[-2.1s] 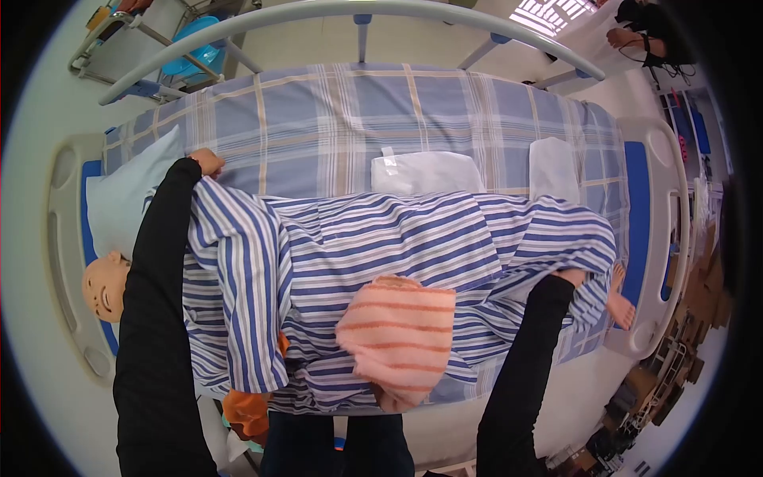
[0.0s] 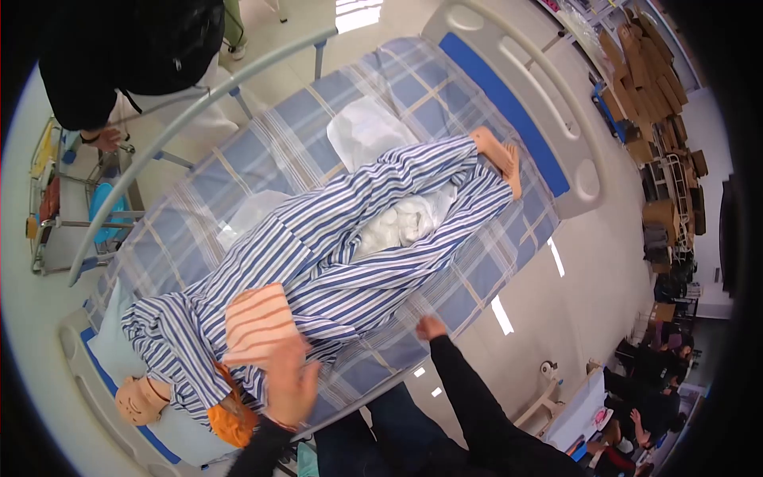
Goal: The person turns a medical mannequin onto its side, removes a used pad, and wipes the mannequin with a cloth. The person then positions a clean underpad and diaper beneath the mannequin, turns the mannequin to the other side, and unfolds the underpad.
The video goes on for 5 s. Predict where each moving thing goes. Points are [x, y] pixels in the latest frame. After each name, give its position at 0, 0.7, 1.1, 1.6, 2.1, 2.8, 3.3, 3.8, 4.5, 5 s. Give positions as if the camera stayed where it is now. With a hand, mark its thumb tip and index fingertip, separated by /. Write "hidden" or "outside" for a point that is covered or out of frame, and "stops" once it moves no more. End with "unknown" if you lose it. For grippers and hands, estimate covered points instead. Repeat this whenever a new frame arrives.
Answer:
white diaper with blue patch: [399, 223] [399, 223] [399, 223] [389, 226] [415, 252] [423, 254] [370, 271] [303, 285] [318, 285] [328, 265]
left hand: [316, 366]/[305, 347] [380, 397]/[384, 396] [370, 338]/[373, 332] [371, 306]/[355, 301] [371, 308]/[354, 307] [399, 235]/[376, 228] [367, 342]/[367, 340] [353, 358]/[360, 334] [339, 361]/[341, 362] [329, 351]/[329, 350]
right hand: [415, 322]/[419, 326] [477, 349]/[473, 350] [472, 212]/[472, 205] [426, 212]/[429, 200] [480, 252]/[469, 247] [421, 204]/[429, 198] [350, 216]/[339, 204] [222, 292]/[227, 287] [258, 272]/[234, 276] [249, 238]/[249, 230]

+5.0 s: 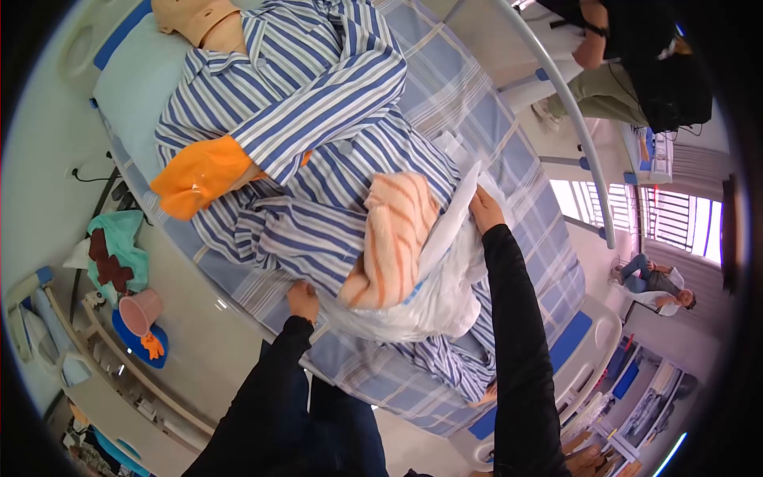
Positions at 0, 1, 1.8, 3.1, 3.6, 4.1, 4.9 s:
medical mannequin in striped pajamas: [346, 173] [346, 173] [346, 173] [334, 183] [351, 169] [366, 168] [354, 167]
white diaper with blue patch: [439, 286] [431, 317] [441, 266] stops
left hand: [313, 286]/[311, 283] [342, 278]/[335, 265] [266, 438]/[258, 436] [149, 173]/[141, 138] [295, 178]/[292, 148] [550, 142]/[546, 147] [494, 220]/[492, 170]
right hand: [469, 193]/[468, 184] [466, 155]/[468, 153] [404, 418]/[405, 418] [270, 288]/[281, 283] [293, 297]/[313, 274] [386, 309]/[397, 308] [375, 310]/[379, 314]

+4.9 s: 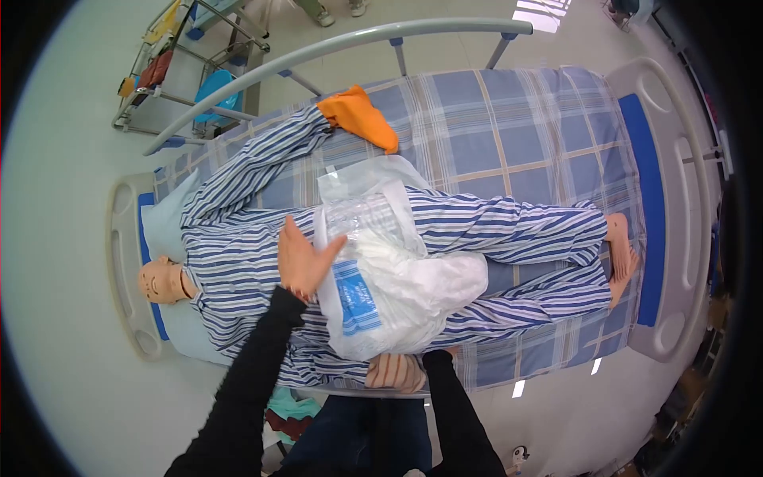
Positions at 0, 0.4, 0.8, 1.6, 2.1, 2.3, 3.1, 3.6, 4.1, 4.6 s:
white diaper with blue patch: [393, 274] [390, 288] [382, 281] [382, 292] [382, 292] [382, 292] [397, 268] [441, 303] [436, 317] [445, 261]
left hand: [344, 239]/[298, 217] [359, 336]/[340, 318] [313, 335]/[313, 334] [370, 433]/[362, 426] [284, 410]/[274, 392] [335, 446]/[326, 430] [379, 361]/[378, 343] [389, 292]/[369, 243] [422, 301]/[430, 295] [427, 284]/[431, 271]
right hand: [421, 334]/[432, 331] [438, 395]/[448, 395] [437, 451]/[447, 449] [526, 406]/[529, 407] [430, 430]/[433, 429] [402, 424]/[406, 422] [333, 324]/[359, 278] [477, 324]/[469, 314] [414, 378]/[424, 364] [425, 288]/[431, 279]

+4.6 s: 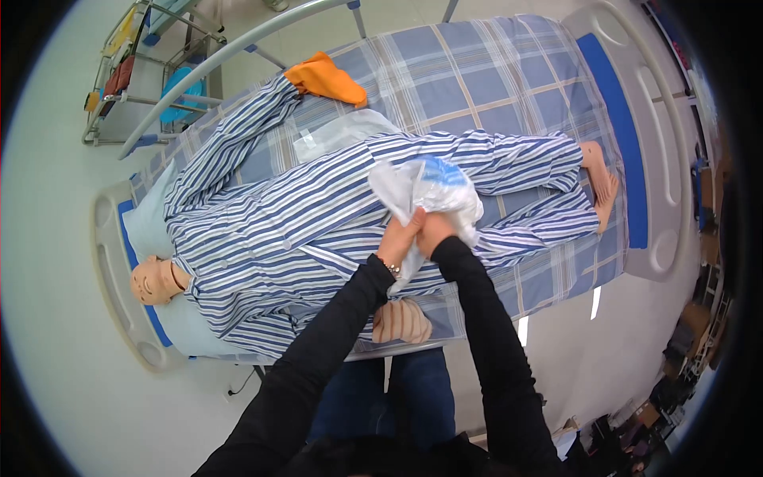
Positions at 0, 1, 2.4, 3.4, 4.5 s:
white diaper with blue patch: [432, 199] [429, 211] [472, 212] [447, 219] [425, 222]
left hand: [419, 215]/[420, 205] [398, 217]/[405, 214] [373, 231]/[375, 210] [404, 220]/[400, 219] [378, 122]/[367, 136]
right hand: [417, 223]/[421, 215] [404, 249]/[406, 208] [457, 215]/[447, 210] [454, 204]/[468, 191] [424, 210]/[449, 195]

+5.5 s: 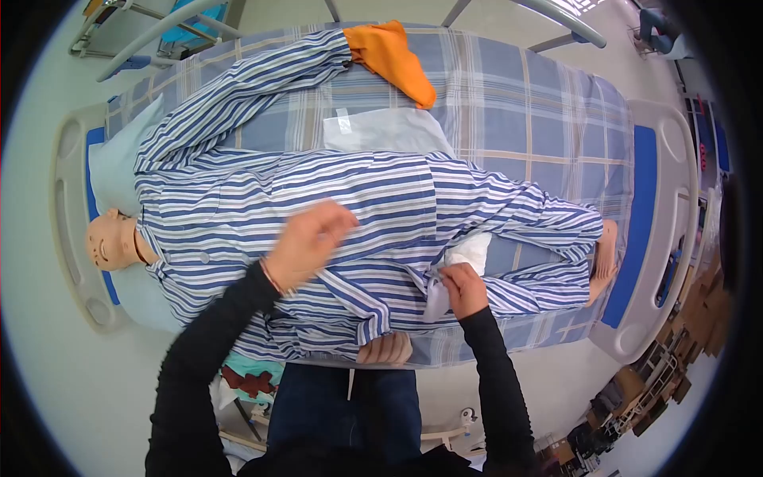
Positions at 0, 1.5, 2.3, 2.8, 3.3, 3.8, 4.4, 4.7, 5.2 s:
medical mannequin in striped pajamas: [340, 233] [270, 220] [174, 281] [244, 280] [185, 305] [227, 265] [328, 225] [333, 226] [319, 218]
left hand: [346, 224]/[348, 222] [189, 215]/[169, 188] [171, 251]/[148, 233] [352, 353]/[354, 338] [241, 437]/[236, 423] [158, 223]/[150, 200] [188, 107]/[175, 118] [193, 131]/[182, 139] [180, 139]/[175, 142]
right hand: [444, 282]/[446, 268] [330, 71]/[316, 26] [224, 302]/[241, 276] [212, 297]/[244, 270] [212, 302]/[246, 271] [238, 295]/[247, 262] [378, 119]/[385, 126] [407, 62]/[412, 69] [393, 151]/[413, 158]

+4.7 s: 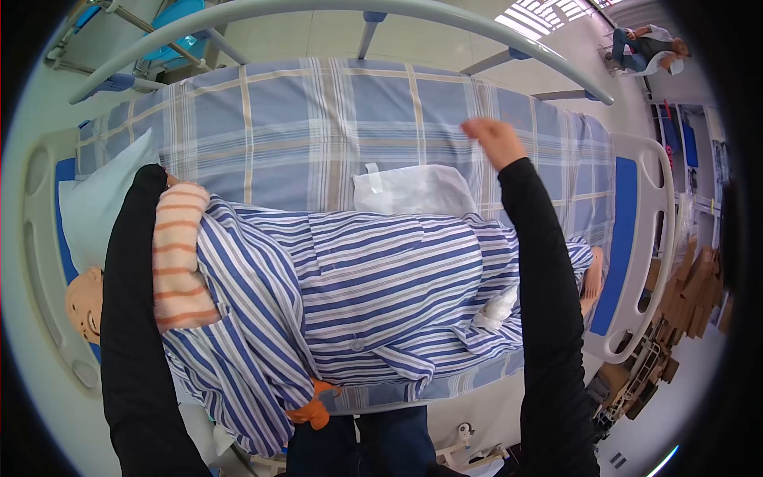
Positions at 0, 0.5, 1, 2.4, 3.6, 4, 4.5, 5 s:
medical mannequin in striped pajamas: [352, 286] [355, 290] [373, 400] [367, 373] [365, 387] [366, 386] [365, 387] [374, 378]
white diaper with blue patch: [417, 193] [417, 193] [417, 193] [428, 263] [420, 252] [437, 236] [414, 250] [534, 184]
left hand: [191, 185]/[176, 192] [177, 196]/[168, 196] [148, 369]/[137, 354] [149, 382]/[142, 367] [153, 391]/[143, 378] [154, 391]/[145, 377] [152, 390]/[140, 376] [151, 383]/[141, 371]
right hand: [465, 138]/[462, 140] [425, 217]/[438, 218] [484, 363]/[495, 349] [480, 304]/[481, 296] [466, 265]/[481, 248] [448, 251]/[465, 226] [426, 285]/[454, 233] [541, 194]/[557, 169]

